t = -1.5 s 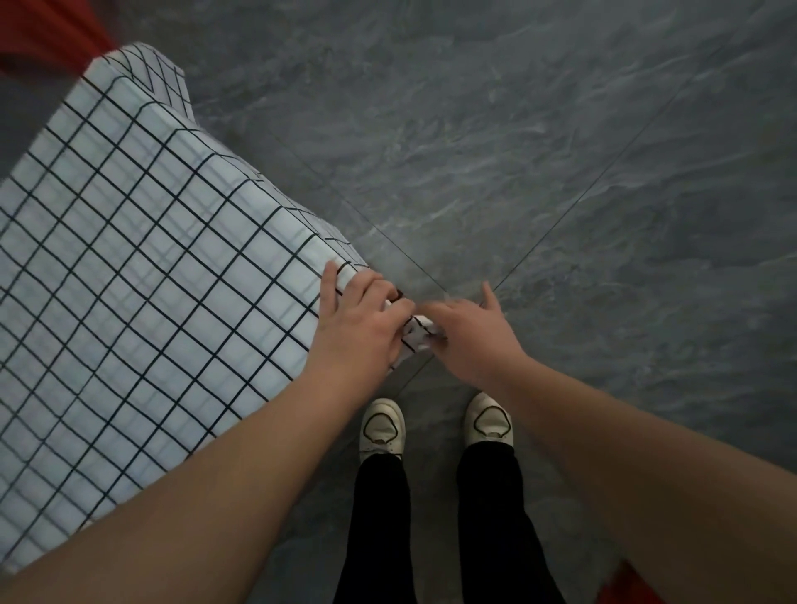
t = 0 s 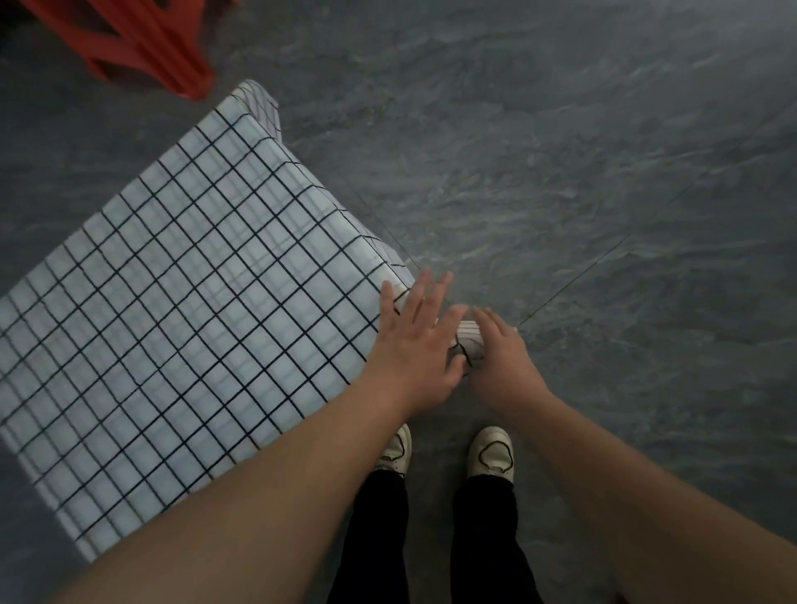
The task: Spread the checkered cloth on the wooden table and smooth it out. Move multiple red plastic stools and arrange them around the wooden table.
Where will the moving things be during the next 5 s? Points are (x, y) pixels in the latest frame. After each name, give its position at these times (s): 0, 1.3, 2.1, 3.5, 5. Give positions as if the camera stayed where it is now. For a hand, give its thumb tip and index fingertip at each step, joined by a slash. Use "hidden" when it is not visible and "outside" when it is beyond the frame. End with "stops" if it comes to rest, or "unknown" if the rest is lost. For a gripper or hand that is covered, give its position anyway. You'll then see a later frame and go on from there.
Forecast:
white checkered tablecloth: (199, 318) (183, 356) (172, 351) (175, 348) (166, 374)
left hand: (462, 351)/(461, 301) (193, 559)/(157, 528) (172, 443)/(147, 401) (67, 411)/(51, 378) unknown
right hand: (468, 366)/(477, 312) (271, 463)/(244, 419) (180, 440)/(155, 399) (189, 280)/(178, 253) unknown

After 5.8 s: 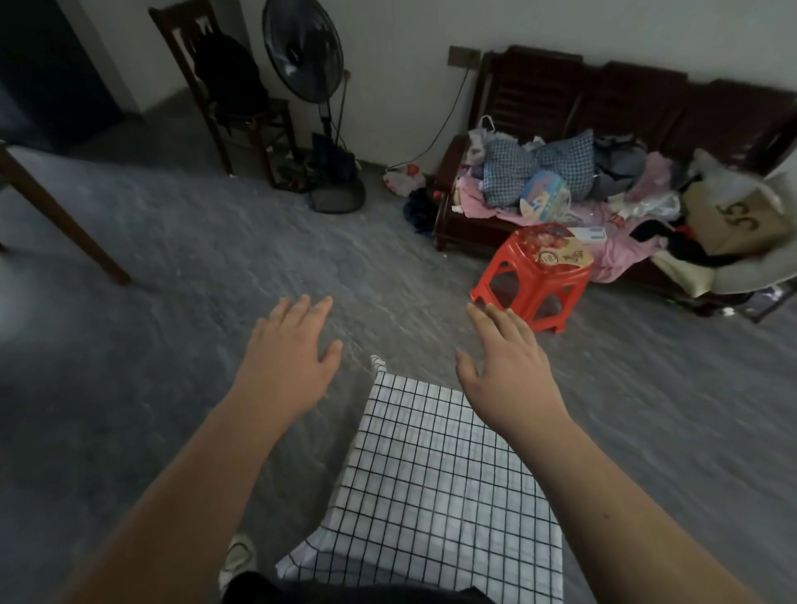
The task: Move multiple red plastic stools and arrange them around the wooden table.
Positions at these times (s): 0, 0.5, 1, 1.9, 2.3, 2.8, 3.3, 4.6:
red stool with floral seat: (538, 274) (538, 274) (538, 274) (538, 274) (538, 274) (538, 274) (538, 274) (572, 233)
left hand: (335, 340)/(323, 296) (142, 248)/(146, 209) (97, 204)/(103, 173) (345, 101)/(351, 84) (411, 85)/(422, 73) (521, 103)/(536, 96) (577, 145)/(588, 143) (574, 195)/(577, 186)
right hand: (460, 349)/(474, 300) (238, 258)/(269, 216) (160, 201)/(187, 163) (381, 116)/(405, 100) (426, 89)/(449, 79) (533, 118)/(560, 117) (597, 157)/(618, 161) (589, 214)/(618, 234)

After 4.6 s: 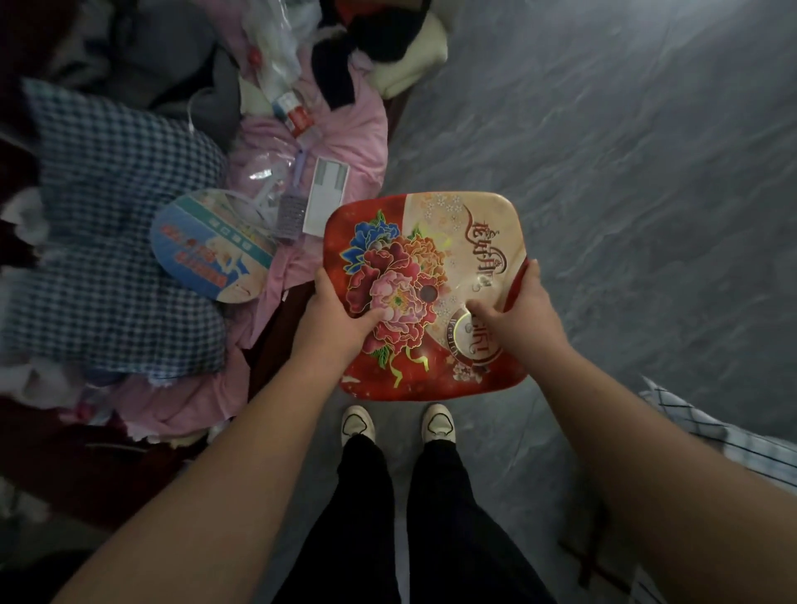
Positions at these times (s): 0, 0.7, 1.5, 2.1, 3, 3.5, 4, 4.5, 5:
red stool with floral seat: (426, 296) (690, 265) outside outside (543, 501) (497, 439) stops
left hand: (391, 309)/(328, 266) outside/(695, 12) outside outside (575, 498)/(617, 466) outside unknown
right hand: (468, 299)/(536, 254) outside outside outside (556, 560)/outside outside unknown

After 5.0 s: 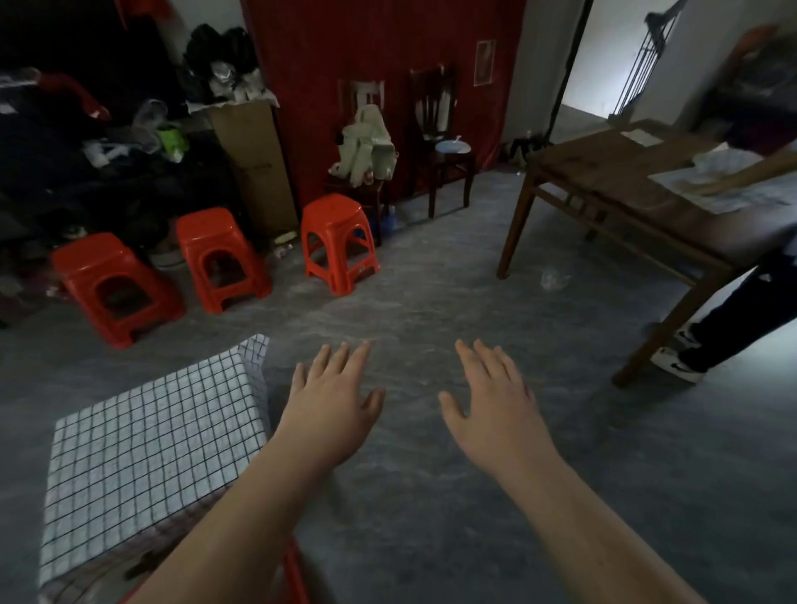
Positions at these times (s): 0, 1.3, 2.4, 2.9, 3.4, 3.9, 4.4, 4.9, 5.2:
plain red plastic stool: (339, 240) (339, 240) (339, 240) (339, 238) (338, 240) (319, 194) (291, 157) (286, 191) (305, 226)
left hand: (382, 382)/(364, 332) (320, 166)/(308, 153) (303, 157)/(295, 156) (326, 203)/(307, 203) (330, 208)/(311, 205) (315, 156)/(293, 153) (299, 113)/(273, 112) (307, 137)/(282, 143) (334, 161)/(313, 175)
right hand: (442, 388)/(465, 334) (351, 158)/(358, 141) (330, 146)/(332, 146) (337, 197)/(337, 189) (340, 202)/(335, 189) (325, 146)/(320, 136) (307, 104)/(294, 93) (302, 126)/(276, 118) (321, 150)/(288, 145)

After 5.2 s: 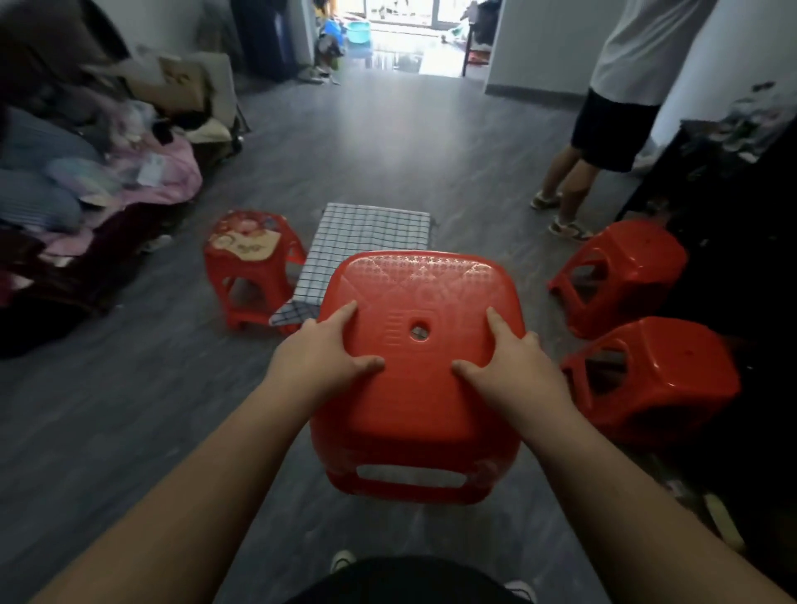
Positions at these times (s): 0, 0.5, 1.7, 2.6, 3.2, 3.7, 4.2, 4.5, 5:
plain red plastic stool: (418, 355) (333, 352) (343, 391) (343, 404) stops
left hand: (389, 360)/(353, 296) (270, 333)/(244, 282) (308, 362)/(300, 337) (265, 309)/(266, 294) (211, 215)/(210, 184) (353, 238)/(356, 205) (629, 311)/(636, 270) (717, 322)/(728, 286) (768, 258)/(778, 236)
right hand: (450, 358)/(492, 303) (325, 330)/(365, 285) (339, 367)/(361, 345) (324, 319)/(335, 303) (274, 229)/(295, 199) (414, 267)/(446, 238) (716, 368)/(763, 344) outside outside

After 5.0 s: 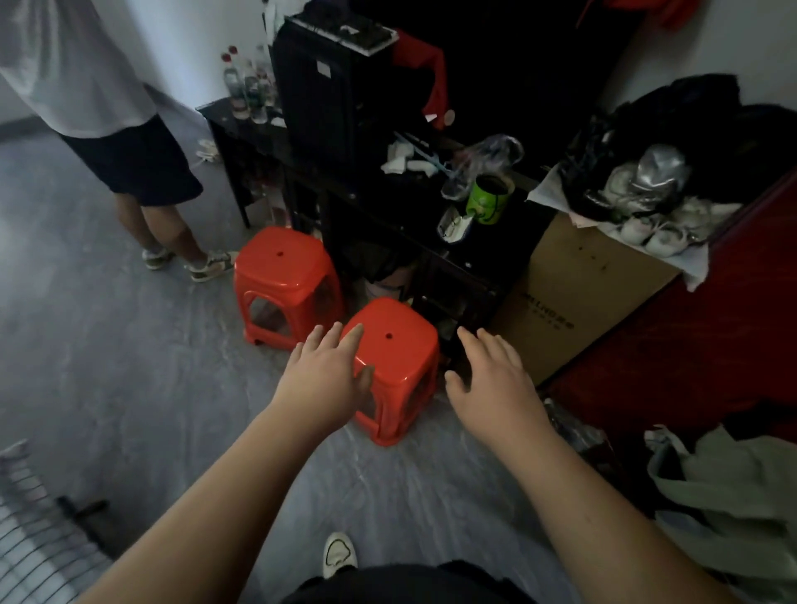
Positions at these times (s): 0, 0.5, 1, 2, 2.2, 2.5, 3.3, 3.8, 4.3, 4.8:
plain red plastic stool: (392, 361) (392, 361) (392, 361) (382, 353) (377, 335) (374, 295) (269, 331) (141, 378) (81, 423) (142, 457)
left hand: (371, 361)/(357, 316) (386, 291)/(366, 267) (399, 295)/(374, 286) (391, 339)/(354, 335) (393, 316)/(352, 312) (407, 271)/(358, 261) (269, 300)/(201, 314) (101, 357)/(10, 399) (46, 371)/outside (117, 431)/(90, 481)
right hand: (448, 369)/(465, 322) (442, 283)/(442, 256) (434, 277)/(422, 262) (407, 320)/(397, 293) (410, 296)/(399, 267) (433, 251)/(415, 215) (293, 265)/(262, 232) (130, 310)/(78, 282) (35, 332)/outside (98, 402)/(46, 417)

